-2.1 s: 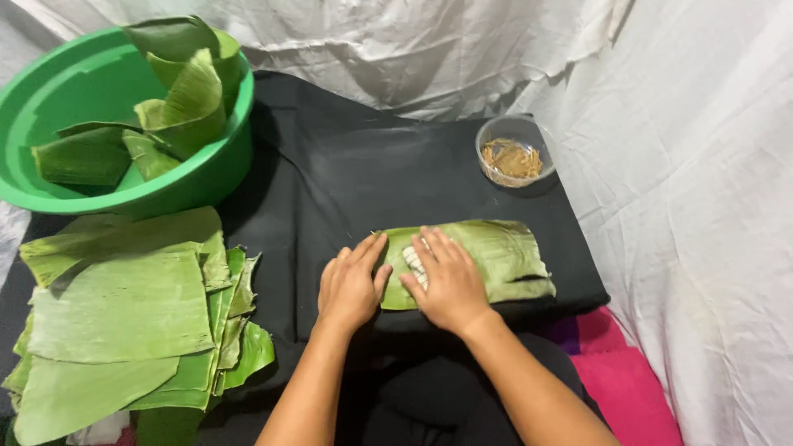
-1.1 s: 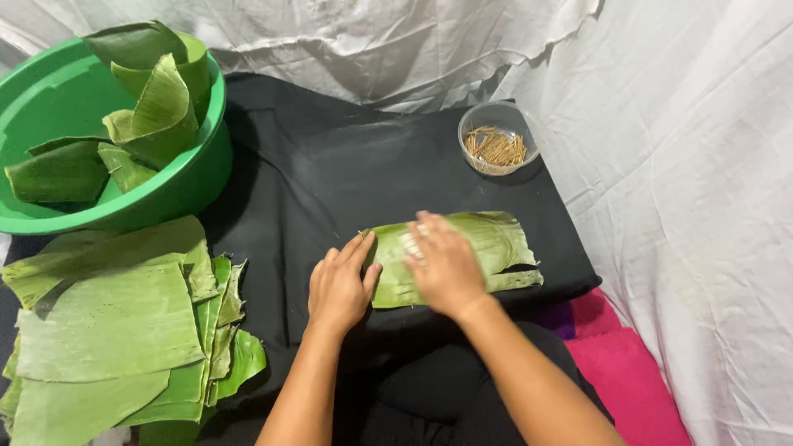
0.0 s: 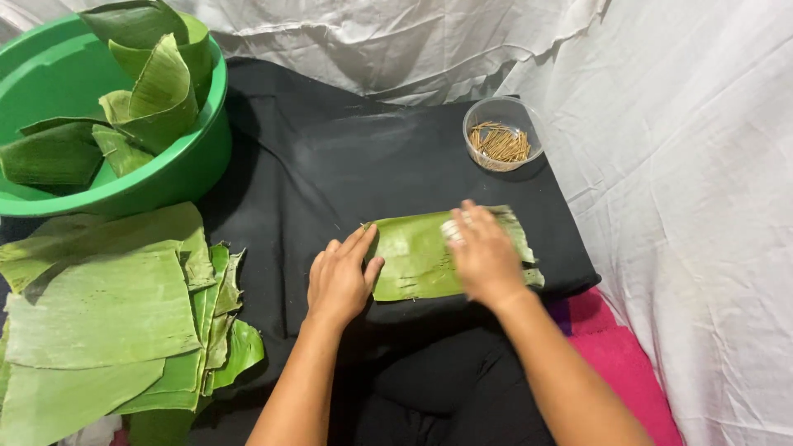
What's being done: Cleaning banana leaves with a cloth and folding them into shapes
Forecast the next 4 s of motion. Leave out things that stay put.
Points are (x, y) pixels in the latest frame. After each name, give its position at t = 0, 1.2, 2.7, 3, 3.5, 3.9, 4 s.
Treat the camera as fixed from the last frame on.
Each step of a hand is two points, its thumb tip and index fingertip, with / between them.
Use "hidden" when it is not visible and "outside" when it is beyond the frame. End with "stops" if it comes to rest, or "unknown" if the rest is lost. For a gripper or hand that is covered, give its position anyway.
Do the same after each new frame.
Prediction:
white checked cloth: (461, 237) (514, 219) (413, 242) (455, 233) (359, 241) (455, 238) (453, 237)
left hand: (379, 260)/(373, 227) (383, 260)/(375, 228) (451, 263)/(420, 229) (482, 249)/(474, 220) (362, 259)/(357, 224) (481, 253)/(479, 226) (483, 249)/(475, 226)
right hand: (450, 240)/(453, 212) (515, 223)/(517, 196) (475, 241)/(475, 215) stops

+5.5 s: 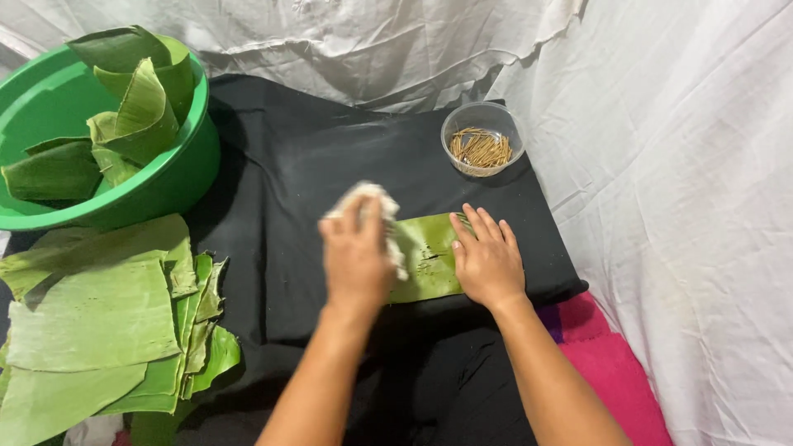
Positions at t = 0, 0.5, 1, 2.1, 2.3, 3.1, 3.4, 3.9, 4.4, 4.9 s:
white checked cloth: (374, 223) (370, 245) (427, 236) (427, 237) (370, 236) (407, 250) (353, 249) (428, 239) (364, 221) (396, 236)
left hand: (376, 240)/(378, 198) (373, 261)/(378, 230) (431, 247)/(436, 212) (436, 250)/(438, 220) (370, 247)/(373, 219) (411, 268)/(418, 229) (358, 273)/(357, 230) (446, 249)/(439, 224) (368, 239)/(369, 202) (400, 248)/(401, 221)

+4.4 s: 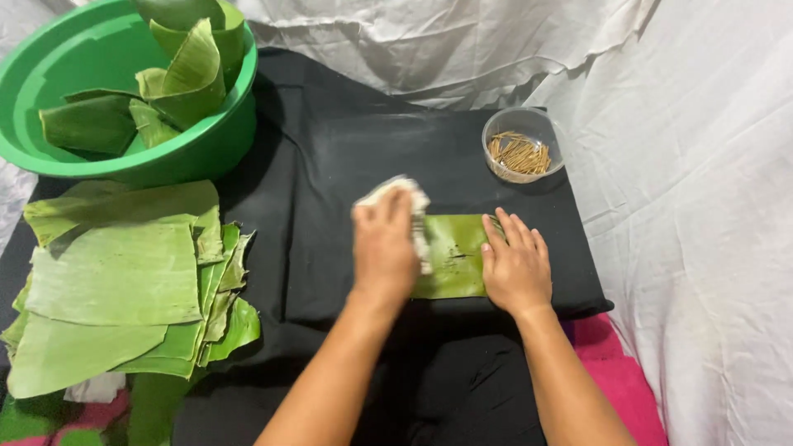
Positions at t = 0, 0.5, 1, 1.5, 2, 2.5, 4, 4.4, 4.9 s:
white checked cloth: (399, 212) (425, 227) (447, 215) (394, 229) (461, 235) (370, 242) (425, 238) (326, 238) (445, 238)
left hand: (401, 230)/(407, 194) (429, 244)/(433, 217) (445, 226)/(447, 200) (399, 238)/(403, 213) (485, 246)/(484, 218) (381, 241)/(384, 219) (455, 251)/(458, 230) (332, 243)/(338, 222) (481, 253)/(476, 230)

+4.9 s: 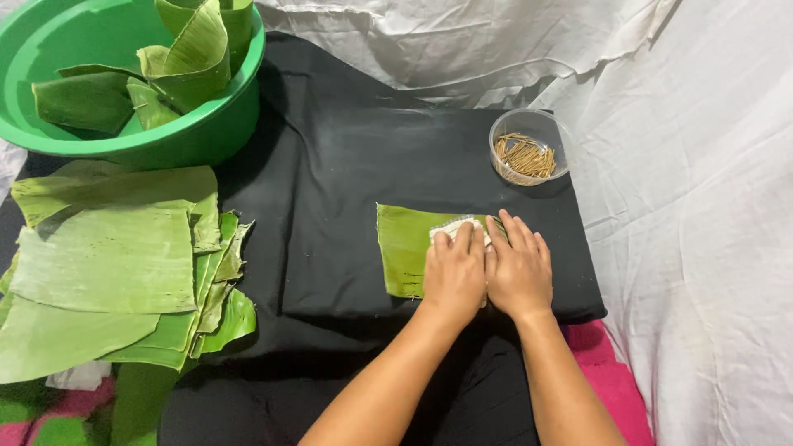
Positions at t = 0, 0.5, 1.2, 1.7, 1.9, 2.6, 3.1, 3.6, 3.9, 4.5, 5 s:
rectangular banana leaf piece: (451, 253) (451, 253) (451, 253) (451, 253) (451, 253) (457, 256) (469, 182) (448, 247) stops
white checked cloth: (460, 239) (362, 237) (405, 234) (333, 263) (333, 263) (333, 263) (333, 263) (333, 263) (333, 263) (333, 263) (347, 218)
left hand: (483, 254)/(478, 231) (353, 237)/(364, 215) (404, 248)/(414, 223) (390, 235)/(392, 213) (455, 250)/(446, 221) (386, 230)/(379, 216) (374, 175)/(375, 176) (373, 282)/(372, 278) (424, 252)/(423, 233) (403, 238)/(399, 218) (327, 237)/(333, 206)
right hand: (490, 249)/(489, 220) (487, 248)/(487, 222) (489, 248)/(488, 220) (488, 249)/(489, 222) (489, 249)/(488, 222) (500, 235)/(500, 218) (556, 183)/(553, 174) (507, 285)/(507, 278) (485, 251)/(490, 232) (493, 248)/(501, 221) (493, 246)/(500, 220)

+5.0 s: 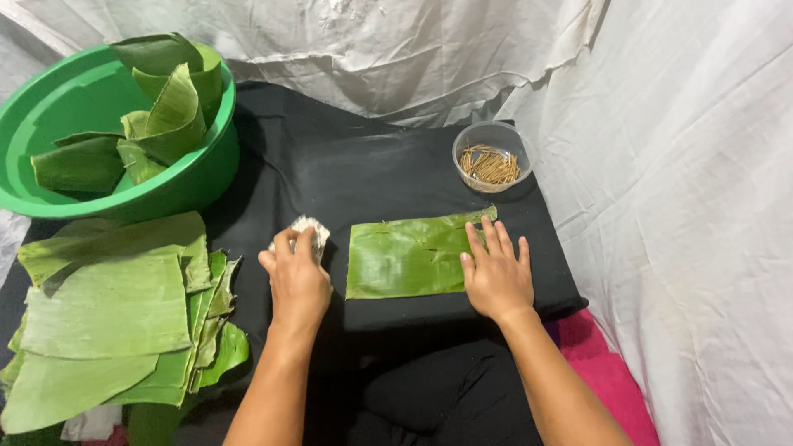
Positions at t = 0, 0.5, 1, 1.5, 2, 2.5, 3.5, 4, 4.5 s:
white checked cloth: (304, 243) (431, 233) (337, 219) (388, 222) (338, 215) (344, 223) (317, 233) (379, 248) (289, 246)
left hand: (308, 262)/(311, 233) (442, 257)/(441, 230) (357, 253)/(356, 221) (434, 244)/(434, 225) (392, 231)/(396, 218) (392, 242)/(398, 225) (358, 249)/(361, 229) (443, 265)/(449, 241) (333, 263)/(336, 232)

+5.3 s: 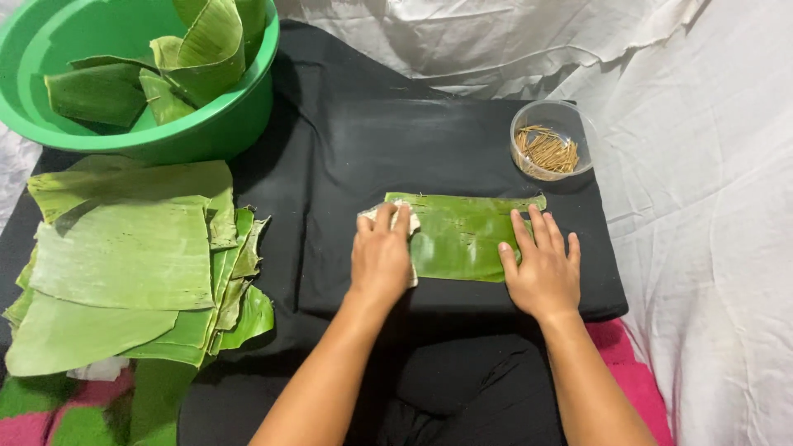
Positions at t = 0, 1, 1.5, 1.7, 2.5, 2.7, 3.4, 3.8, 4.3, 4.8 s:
white checked cloth: (396, 230) (414, 216) (443, 221) (393, 220) (405, 239) (395, 236) (391, 223) (480, 223) (381, 212) (473, 214)
left hand: (397, 237)/(404, 212) (420, 201)/(421, 190) (444, 212)/(445, 205) (398, 208)/(396, 194) (406, 230)/(411, 214) (394, 226)/(397, 211) (390, 226)/(401, 209) (497, 242)/(501, 222) (383, 222)/(395, 205) (488, 224)/(496, 209)

